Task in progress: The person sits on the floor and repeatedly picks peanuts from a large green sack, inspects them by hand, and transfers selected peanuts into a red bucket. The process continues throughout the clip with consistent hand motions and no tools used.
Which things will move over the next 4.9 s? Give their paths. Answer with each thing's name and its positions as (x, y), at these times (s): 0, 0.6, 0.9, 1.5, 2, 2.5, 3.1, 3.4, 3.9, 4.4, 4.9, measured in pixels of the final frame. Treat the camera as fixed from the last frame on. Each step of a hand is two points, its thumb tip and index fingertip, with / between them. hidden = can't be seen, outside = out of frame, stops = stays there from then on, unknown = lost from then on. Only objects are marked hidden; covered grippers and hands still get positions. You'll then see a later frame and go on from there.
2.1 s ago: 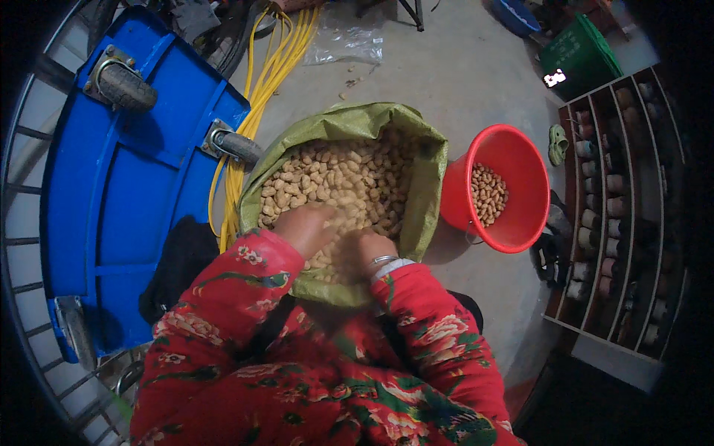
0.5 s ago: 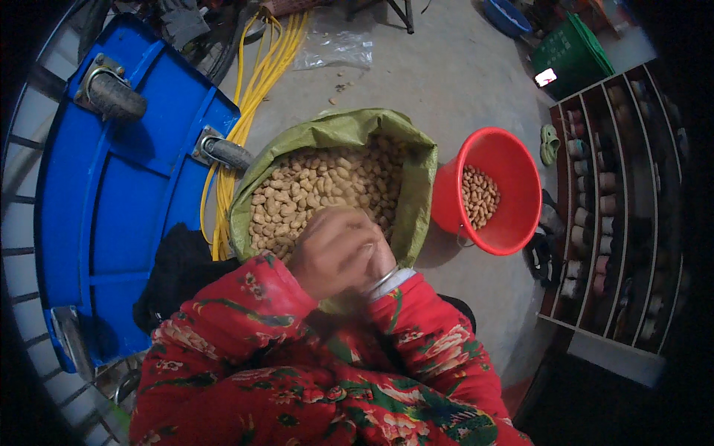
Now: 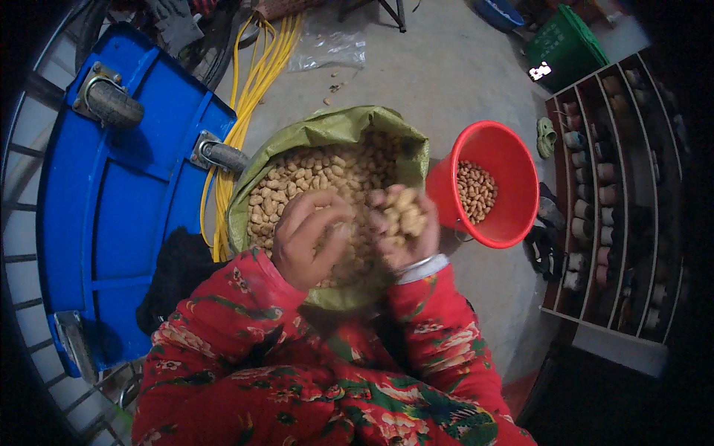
handful of peanuts: hidden hidden hidden hidden hidden hidden hidden hidden hidden (379, 221) (349, 238)
left hand: (339, 226)/(345, 213) (342, 228)/(349, 216) (325, 219)/(329, 209) (359, 269)/(370, 254) (309, 204)/(319, 186) (282, 205)/(285, 189) (324, 236)/(330, 227) (335, 240)/(338, 229) (330, 242)/(332, 225) (322, 233)/(333, 204) (324, 225)/(332, 208)
right hand: (421, 190)/(393, 192) (493, 209)/(472, 198) (465, 419)/(440, 416) (369, 265)/(365, 247) (402, 288)/(397, 275) (350, 254)/(348, 241) (339, 246)/(336, 222) (333, 244)/(323, 223) (362, 207)/(352, 207) (397, 190)/(365, 188) (357, 229)/(349, 226)

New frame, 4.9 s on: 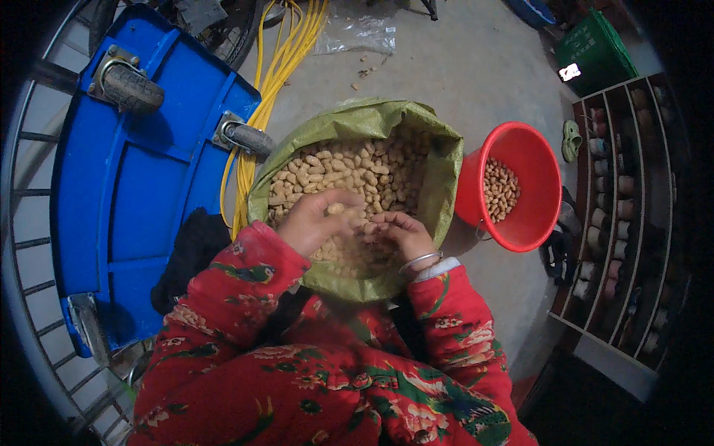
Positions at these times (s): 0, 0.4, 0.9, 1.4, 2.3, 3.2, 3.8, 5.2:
handful of peanuts: (373, 231) (377, 244) hidden hidden hidden (375, 240) (393, 235) hidden
few peanuts in shells: (336, 209) (304, 180) hidden hidden (311, 214) (313, 208) hidden hidden
left hand: (351, 218)/(359, 202) (326, 178)/(330, 176) (291, 216)/(299, 204) (300, 221)/(296, 212) (326, 219)/(317, 219) (334, 212)/(331, 211) (323, 236)/(323, 228) (354, 229)/(368, 220)
right hand: (381, 223)/(373, 218) (381, 225)/(371, 227) (378, 237)/(375, 232) (373, 236)/(370, 223) (355, 261)/(355, 253) (382, 228)/(379, 219) (403, 209)/(391, 215) (377, 251)/(372, 233)

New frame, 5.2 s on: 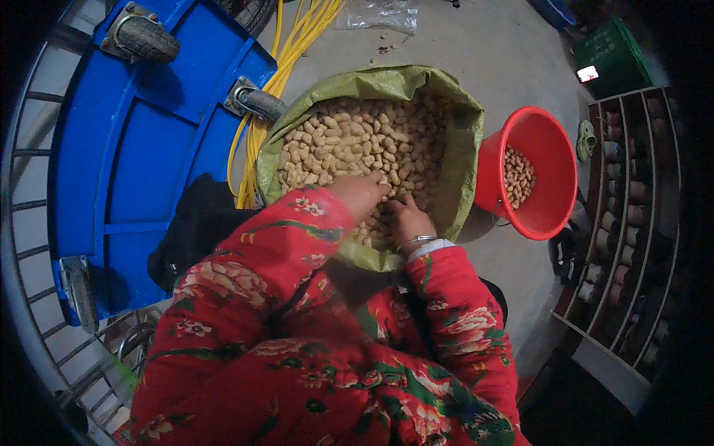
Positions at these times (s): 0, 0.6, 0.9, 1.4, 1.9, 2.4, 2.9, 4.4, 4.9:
handful of peanuts: hidden hidden hidden (409, 205) (403, 200) (404, 210) (393, 225) hidden hidden
few peanuts in shells: hidden hidden hidden (343, 157) (367, 160) (369, 161) (410, 190) hidden hidden
left hand: (367, 200)/(383, 192) (369, 198)/(383, 191) (355, 195)/(367, 188) (364, 154)/(364, 159) (366, 145)/(372, 155) (366, 145)/(372, 154) (406, 176)/(408, 181) (364, 189)/(365, 156) (351, 226)/(364, 195)
right hand: (391, 225)/(386, 205) (387, 222)/(387, 206) (384, 216)/(393, 207) (428, 174)/(403, 178) (423, 179)/(403, 174) (411, 189)/(403, 183) (408, 180)/(377, 180) (573, 212)/(558, 201) (381, 217)/(384, 195)

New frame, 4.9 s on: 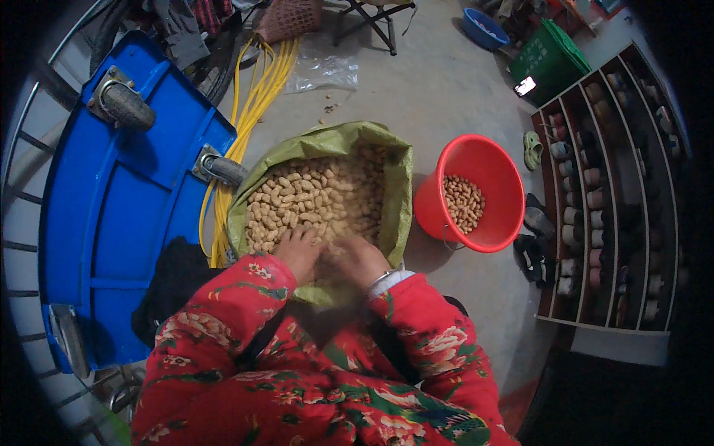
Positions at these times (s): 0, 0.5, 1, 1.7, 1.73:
left hand: (314, 272)/(322, 243) (315, 277)/(327, 260) (319, 265)/(327, 253) (293, 193)/(295, 180) (293, 193)/(295, 180)
right hand: (338, 259)/(338, 240) (336, 274)/(341, 241) (336, 269)/(340, 233) (333, 273)/(326, 259) (332, 272)/(325, 258)

